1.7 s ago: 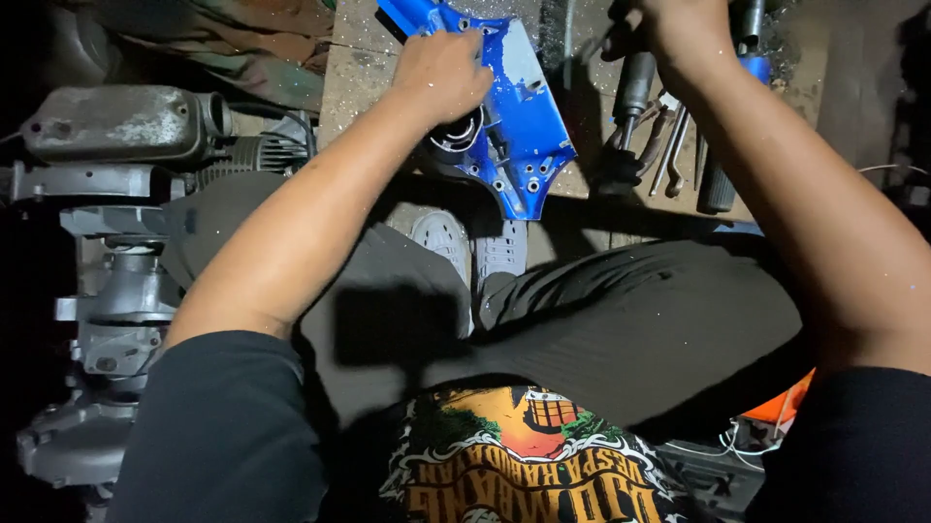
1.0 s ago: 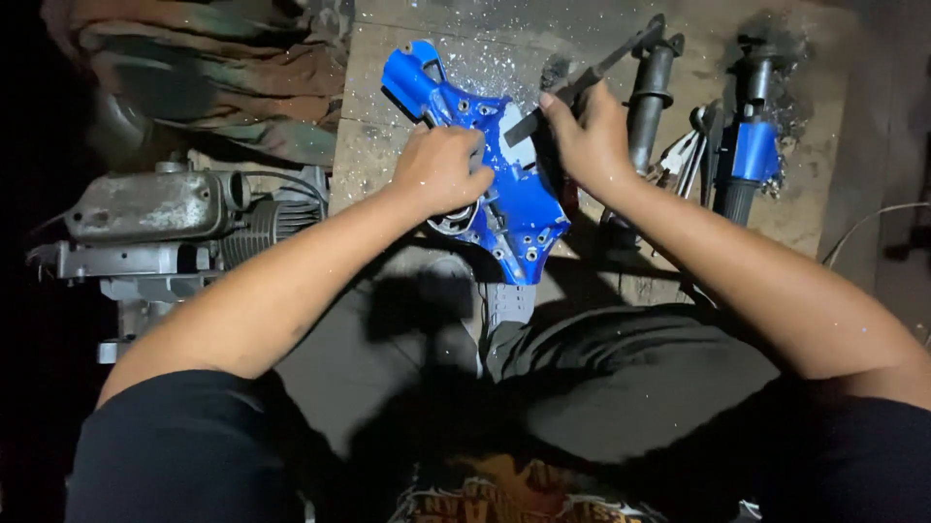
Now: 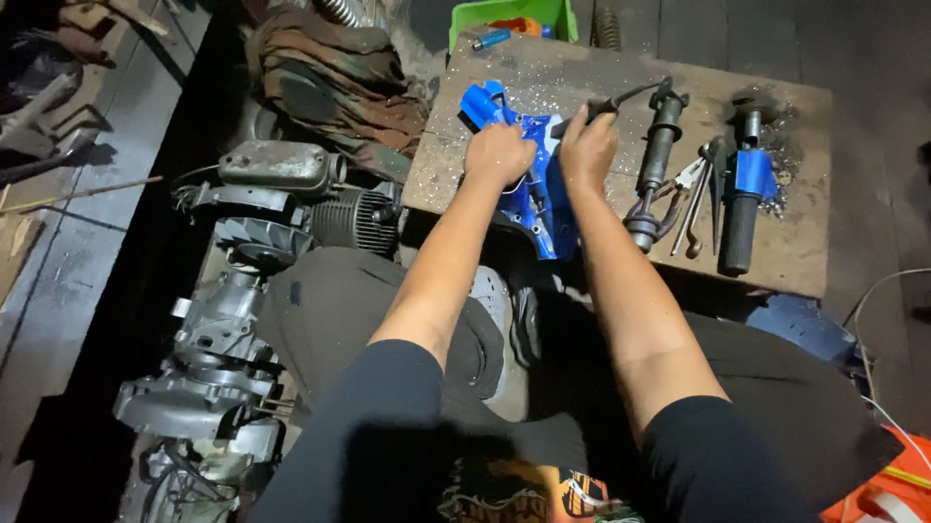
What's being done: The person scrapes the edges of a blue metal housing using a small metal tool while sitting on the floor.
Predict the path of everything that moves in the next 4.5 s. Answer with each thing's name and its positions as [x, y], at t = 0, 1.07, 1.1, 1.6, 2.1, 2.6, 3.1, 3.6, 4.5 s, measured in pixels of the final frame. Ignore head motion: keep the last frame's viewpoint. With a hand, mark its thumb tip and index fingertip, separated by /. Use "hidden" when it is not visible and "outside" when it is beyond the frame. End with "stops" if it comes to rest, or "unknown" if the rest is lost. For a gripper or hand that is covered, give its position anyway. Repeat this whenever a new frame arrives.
dark flat metal file: [602, 108] [593, 120] [592, 119] [591, 124] [594, 124] [617, 131] stops
right hand: [585, 109]/[604, 114] [576, 122]/[592, 129] [577, 122]/[592, 130] [575, 126]/[588, 136] [571, 128]/[586, 137] [602, 124]/[615, 129] [597, 123]/[605, 124] [592, 124]/[599, 139] [589, 126]/[598, 135]

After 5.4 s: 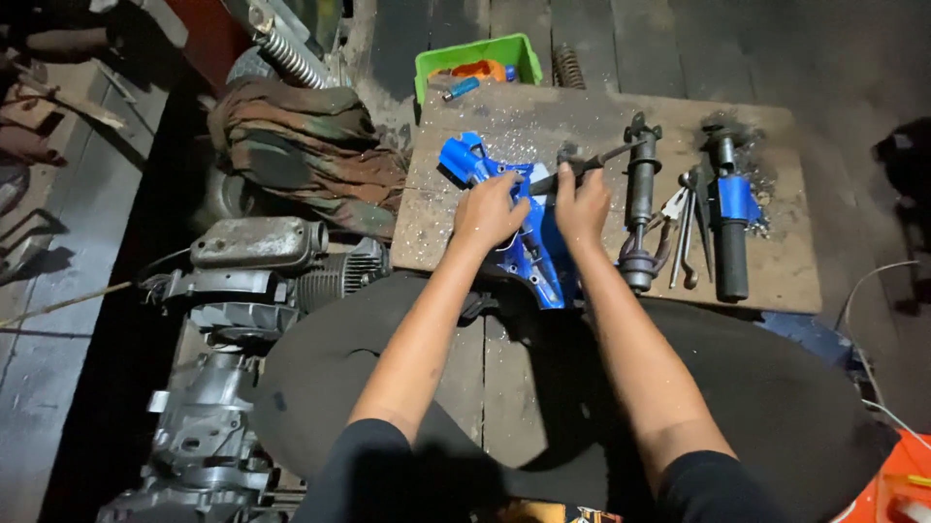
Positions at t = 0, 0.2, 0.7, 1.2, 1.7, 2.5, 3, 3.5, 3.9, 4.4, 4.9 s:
dark flat metal file: [579, 167] [571, 174] [569, 177] [593, 174] [601, 171] [586, 162] [596, 165] stops
left hand: [525, 205]/[520, 185] [526, 206]/[524, 193] [528, 209]/[533, 193] [526, 209]/[529, 185] [518, 205]/[517, 196] [507, 194]/[497, 172] [507, 194]/[496, 168] [509, 194]/[497, 166] [507, 195]/[504, 178] [511, 200]/[509, 182] [513, 199]/[511, 184]
right hand: [567, 169]/[577, 171] [568, 171]/[576, 179] [551, 170]/[566, 177] [546, 171]/[560, 183] [561, 169]/[565, 198] [545, 168]/[557, 185] [554, 165]/[570, 201] [552, 166]/[561, 192] [550, 168]/[563, 199] [547, 174]/[557, 182] [554, 165]/[567, 163]

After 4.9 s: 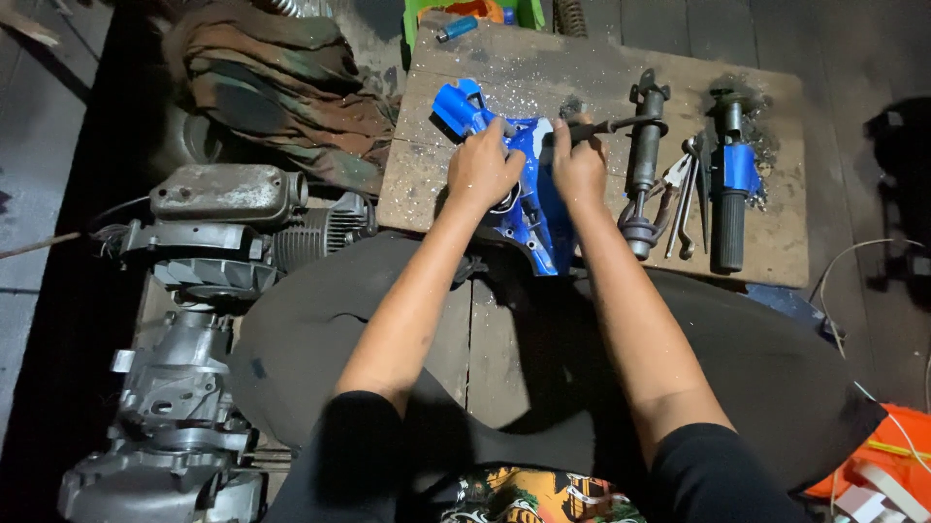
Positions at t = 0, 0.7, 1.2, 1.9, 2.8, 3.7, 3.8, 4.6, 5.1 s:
right hand: [557, 121]/[570, 120] [549, 124]/[551, 137] [548, 124]/[554, 135] [546, 124]/[548, 129] [544, 129]/[547, 134] [551, 126]/[552, 113] [555, 125]/[560, 107] [560, 123]/[566, 135] [549, 129]/[555, 142]

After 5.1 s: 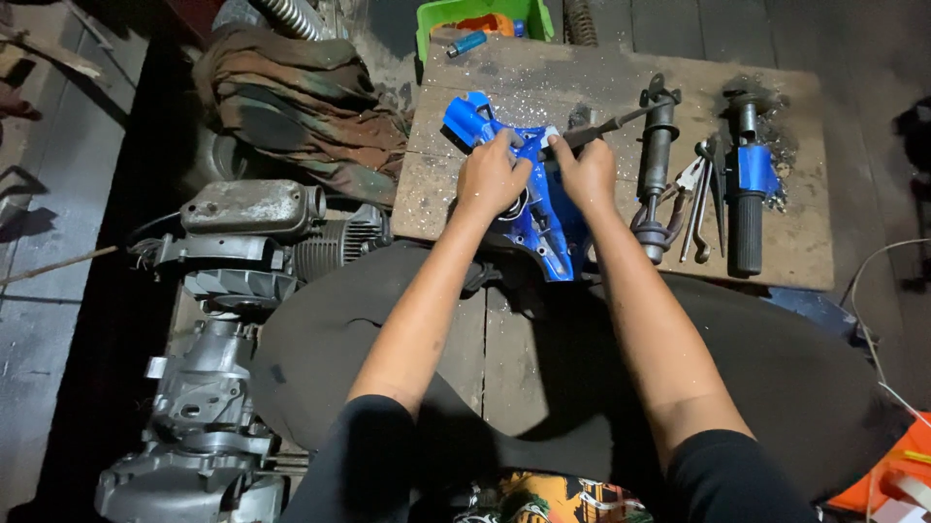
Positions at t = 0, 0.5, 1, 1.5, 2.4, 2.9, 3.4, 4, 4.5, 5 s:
dark flat metal file: [602, 128] [614, 133] [604, 131] [611, 129] [617, 131] [621, 136] [618, 133] [594, 118] stops
left hand: [522, 164]/[519, 150] [522, 163]/[520, 150] [521, 164]/[519, 150] [521, 165]/[520, 150] [522, 166]/[521, 153] [523, 166]/[521, 154] [521, 162]/[519, 154] [515, 168]/[516, 172] stops
right hand: [557, 136]/[565, 149] [567, 132]/[572, 164] [562, 136]/[570, 158] [570, 133]/[573, 154] [577, 130]/[582, 153] [579, 128]/[582, 141] [573, 125]/[579, 167] [555, 118]/[560, 150] [556, 113]/[570, 154] [558, 115]/[568, 148]

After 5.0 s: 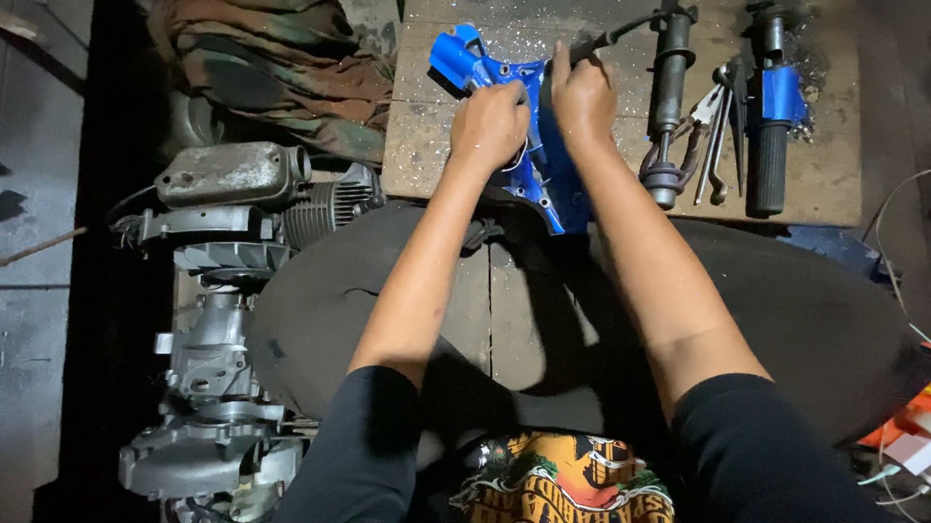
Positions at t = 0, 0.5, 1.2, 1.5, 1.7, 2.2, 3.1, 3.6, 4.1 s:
dark flat metal file: [596, 42] [597, 40] [589, 36] [593, 35] [568, 37] [590, 33] [571, 33] [576, 34] [578, 36]
right hand: [558, 44]/[571, 83] [559, 43]/[569, 86] [556, 37]/[565, 83] [561, 35]/[569, 79] [552, 39]/[567, 44] [572, 24]/[565, 58] [550, 35]/[562, 69] [556, 31]/[567, 70] [554, 34]/[567, 79]

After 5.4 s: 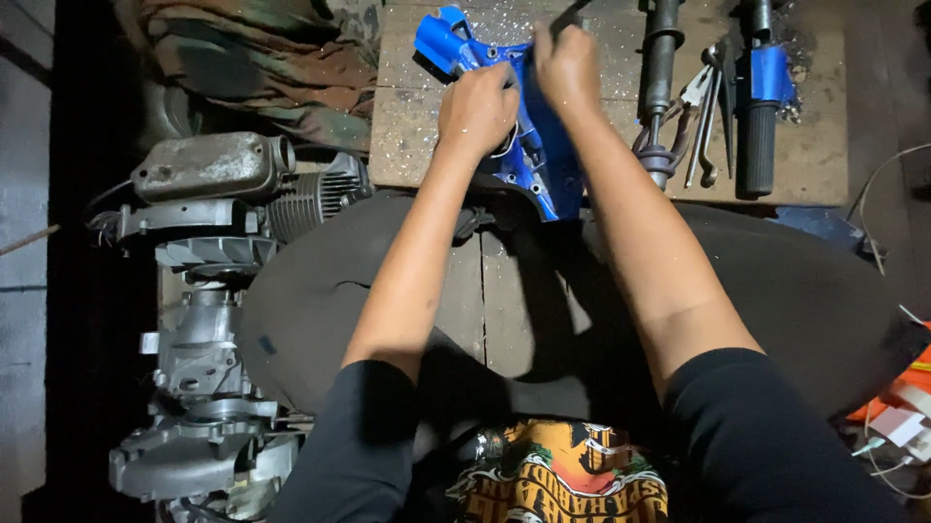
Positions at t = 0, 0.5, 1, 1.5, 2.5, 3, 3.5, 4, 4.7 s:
dark flat metal file: [564, 19] [555, 19] [561, 17] [580, 19] [541, 101] [536, 114] [537, 113] [529, 115] [521, 122]
left hand: [503, 92]/[506, 94] [504, 89]/[508, 95] [504, 90]/[503, 94] [505, 89]/[508, 92] [517, 83]/[505, 78] [515, 81]/[500, 79] [515, 67]/[494, 80] stops
right hand: [537, 21]/[547, 58] [524, 27]/[540, 61] [527, 26]/[550, 67] [554, 17]/[566, 65] [546, 55]/[564, 20] [536, 71]/[551, 44] [535, 73]/[548, 43] [531, 79]/[545, 47] [529, 79]/[541, 49]

